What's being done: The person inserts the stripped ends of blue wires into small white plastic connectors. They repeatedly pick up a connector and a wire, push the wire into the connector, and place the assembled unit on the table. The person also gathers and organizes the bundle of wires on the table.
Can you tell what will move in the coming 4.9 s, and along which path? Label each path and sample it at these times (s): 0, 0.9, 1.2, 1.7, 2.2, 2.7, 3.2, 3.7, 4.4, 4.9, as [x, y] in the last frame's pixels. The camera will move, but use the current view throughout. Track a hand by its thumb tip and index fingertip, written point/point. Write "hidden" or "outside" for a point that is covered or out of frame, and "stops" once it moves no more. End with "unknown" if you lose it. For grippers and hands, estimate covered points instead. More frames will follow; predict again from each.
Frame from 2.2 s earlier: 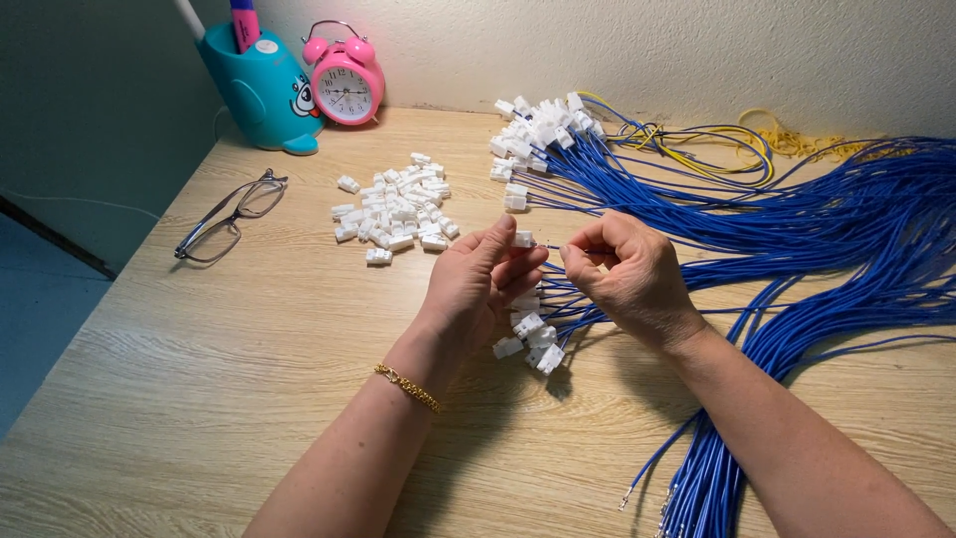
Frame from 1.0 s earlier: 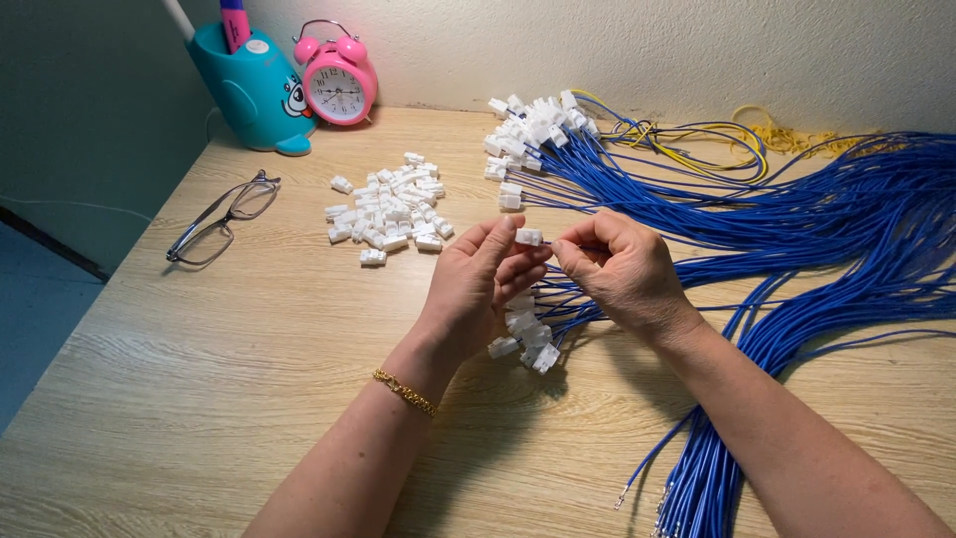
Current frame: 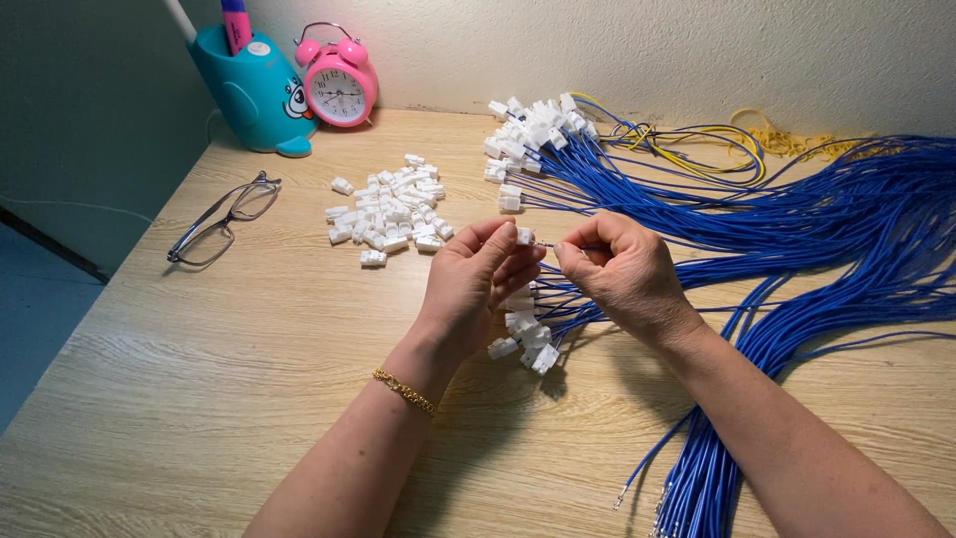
small white plastic connector: [524, 236] [532, 239] [533, 239] [536, 242] [539, 242] [543, 243] hidden hidden hidden hidden
blue wire bundle with white connectors: [571, 302] [571, 302] [571, 302] [571, 302] [571, 302] [571, 302] [570, 298] [570, 290] [606, 126] hidden
left hand: [514, 224]/[517, 221] [524, 231]/[524, 223] [524, 231]/[524, 222] [529, 234]/[528, 225] [529, 236]/[528, 227] [537, 237]/[531, 222] [482, 219]/[484, 212] [475, 219]/[480, 215] [477, 221]/[483, 217] [485, 228]/[487, 221]
right hand: [560, 252]/[564, 249] [555, 246]/[562, 248] [554, 245]/[563, 249] [556, 245]/[563, 253] [551, 242]/[557, 253] [550, 237]/[553, 246] [581, 315]/[584, 285] [593, 309]/[598, 289] [603, 148]/[619, 143] [766, 396]/[708, 357]

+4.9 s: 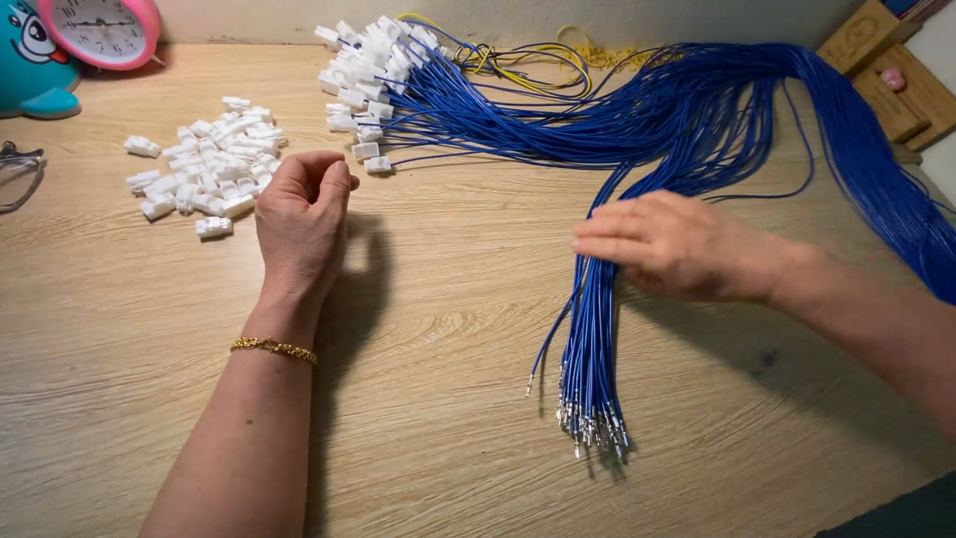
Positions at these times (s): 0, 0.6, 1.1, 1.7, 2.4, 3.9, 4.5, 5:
thick bundle of metal-tipped blue wires: [596, 299] [535, 268] [528, 252] [532, 258] [526, 268] [613, 346] [608, 346] [643, 363]
thin bunch of metal-tipped blue wires: hidden hidden hidden hidden hidden [506, 254] [518, 245] [472, 232]
left hand: [341, 163]/[342, 156] [346, 169]/[350, 162] [506, 269]/[471, 241] [480, 270]/[472, 260] [494, 267]/[476, 269] [503, 264]/[474, 253] [540, 289]/[511, 239] [456, 248]/[447, 226]
right hand: [623, 266]/[576, 244] [546, 257]/[529, 242] [551, 272]/[519, 250] [553, 274]/[519, 262] [548, 297]/[532, 287] [580, 281]/[557, 271] [569, 295]/[568, 303] [591, 301]/[587, 295]

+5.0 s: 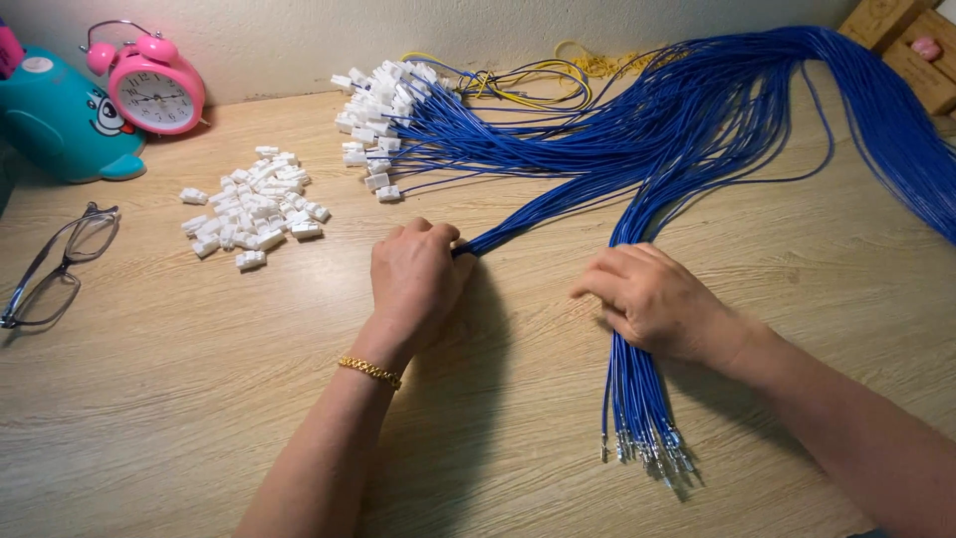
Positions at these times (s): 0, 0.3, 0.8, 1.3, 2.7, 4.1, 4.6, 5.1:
thick bundle of metal-tipped blue wires: [633, 363] [621, 317] stops
thin bunch of metal-tipped blue wires: [478, 247] [463, 260] [456, 245] [462, 239] [454, 214] [436, 202] stops
pile of white plastic connectors: [255, 206] [255, 206] [255, 206] [255, 206] [255, 206] [255, 206] [255, 206] [284, 216]
left hand: [464, 263]/[455, 242] [447, 280]/[435, 267] [436, 263]/[428, 245] [435, 242]/[435, 253] [374, 202]/[354, 165] [408, 221]/[406, 227] [304, 185]/[283, 167] [323, 147]/[300, 136]
right hand: [592, 306]/[586, 300] [482, 272]/[464, 235] [459, 254]/[470, 240] [451, 252]/[463, 237] [462, 219]/[459, 221] [424, 215]/[444, 233] [426, 225]/[446, 243] [424, 223]/[442, 239]

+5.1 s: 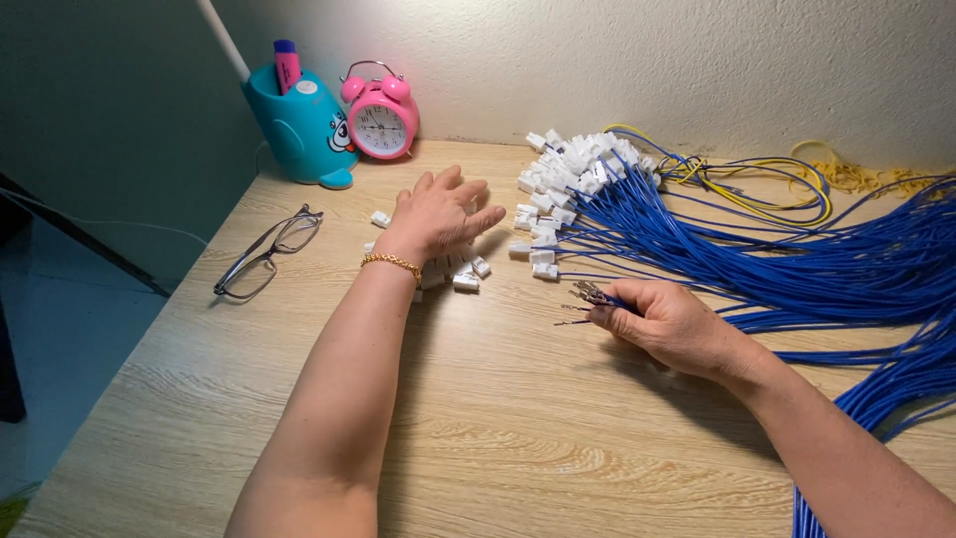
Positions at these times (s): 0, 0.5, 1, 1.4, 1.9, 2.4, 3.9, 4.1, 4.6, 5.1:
thin bunch of metal-tipped blue wires: [605, 299] [612, 303] [617, 287] [639, 273] [657, 258] [647, 273] [639, 286] stops
pile of white plastic connectors: [448, 262] [435, 303] [407, 299] [431, 303] stops
small white plastic connector: hidden hidden hidden [560, 281] [574, 283] [548, 281] [570, 297] stops
single blue wire: [581, 321] [580, 319] [582, 298] [597, 286] [617, 281] [603, 296] [597, 300] stops
left hand: [506, 209]/[485, 189] [510, 287]/[504, 270] [524, 320]/[513, 308] [574, 298]/[567, 263] [573, 289]/[575, 264] [543, 288]/[550, 265] [563, 299]/[568, 278] [564, 300]/[570, 281] [567, 297]/[572, 279] [573, 296]/[574, 277]
right hand: [587, 320]/[600, 342] [593, 322]/[597, 332] [594, 303]/[603, 314] [606, 291]/[615, 298] [628, 278]/[635, 286] [613, 295]/[620, 291] [609, 303]/[615, 301] stops

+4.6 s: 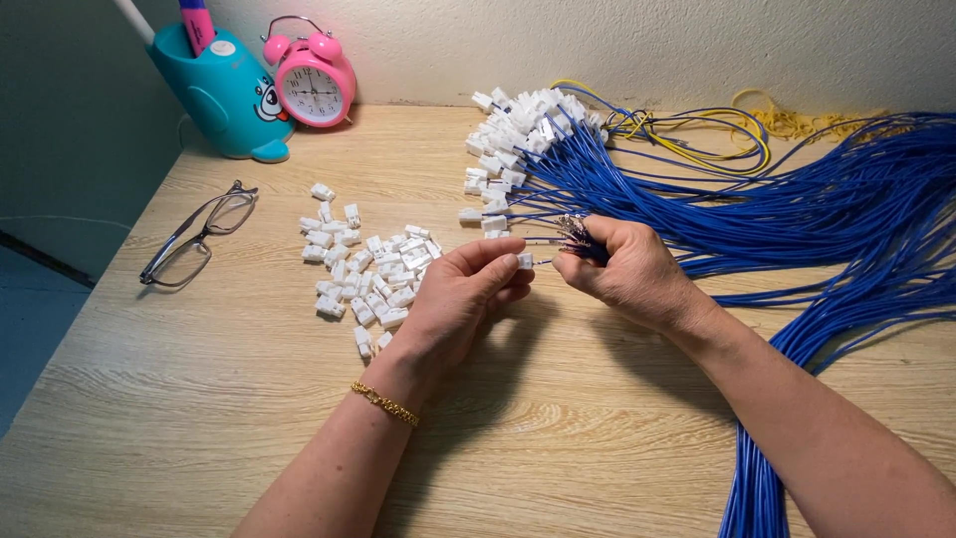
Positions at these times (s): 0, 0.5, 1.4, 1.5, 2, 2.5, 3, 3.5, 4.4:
thin bunch of metal-tipped blue wires: [587, 244] [585, 245] [575, 248] [579, 232] [571, 252] [584, 234] [583, 233] [590, 222] [582, 234]
small white plastic connector: [524, 260] [528, 258] [531, 263] [529, 264] [522, 313] stops
single blue wire: [547, 262] [546, 261] [544, 266] [553, 268] [560, 295] stops
left hand: [517, 259]/[522, 241] [523, 257]/[524, 238] [531, 260]/[531, 243] [531, 266]/[533, 248] [547, 252]/[546, 230] [526, 251]/[530, 245] [526, 246]/[529, 249] [455, 220]/[455, 198] [428, 355]/[355, 250]
right hand: [559, 265]/[566, 263] [558, 264]/[567, 262] [539, 265]/[541, 267] [556, 260]/[559, 265] [549, 277]/[564, 290] [560, 254]/[569, 258] [554, 253]/[558, 249] [565, 235]/[567, 244] [560, 250]/[569, 264]

